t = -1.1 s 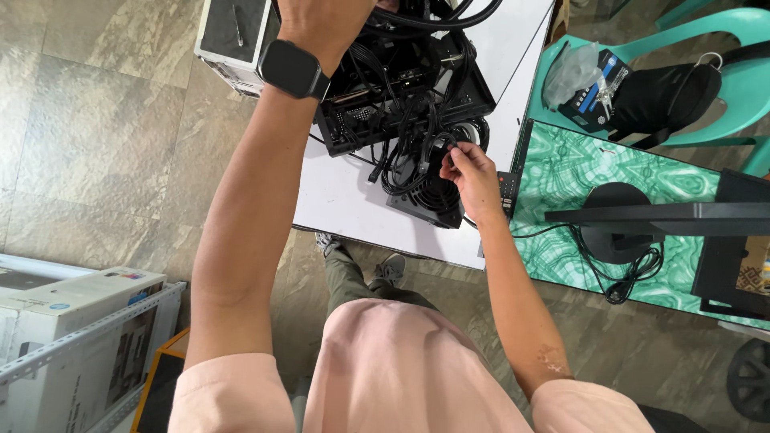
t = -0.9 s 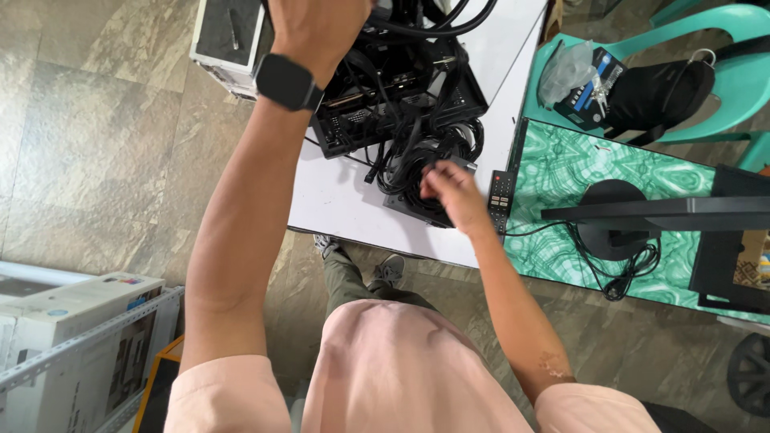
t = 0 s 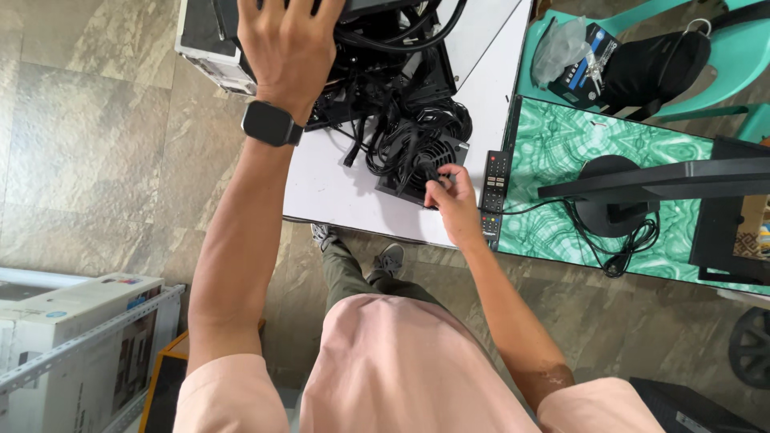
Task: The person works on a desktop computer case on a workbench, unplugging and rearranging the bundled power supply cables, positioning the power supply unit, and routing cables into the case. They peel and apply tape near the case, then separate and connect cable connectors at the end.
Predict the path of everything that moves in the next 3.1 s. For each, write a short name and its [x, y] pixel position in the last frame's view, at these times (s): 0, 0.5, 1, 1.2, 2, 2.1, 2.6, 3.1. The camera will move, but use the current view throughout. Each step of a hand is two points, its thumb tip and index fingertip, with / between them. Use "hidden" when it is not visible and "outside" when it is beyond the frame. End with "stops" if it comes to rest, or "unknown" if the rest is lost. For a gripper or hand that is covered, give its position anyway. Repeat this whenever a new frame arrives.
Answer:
black power supply cable bundle with connectors: [409, 154] [413, 165] [391, 161] [387, 164] [397, 169] [398, 169] [385, 166] [401, 164]
left hand: [302, 1]/outside [380, 139]/[398, 125] [387, 178]/[382, 155] [381, 177]/[384, 157] [390, 173]/[395, 156] [388, 172]/[393, 157] [377, 169]/[382, 157] [404, 176]/[404, 154]
right hand: [428, 184]/[434, 173] [407, 189]/[414, 164] [397, 183]/[390, 150] [396, 184]/[397, 166] [422, 173]/[415, 166] [422, 179]/[417, 169] [388, 227]/[378, 211] [421, 168]/[411, 154]

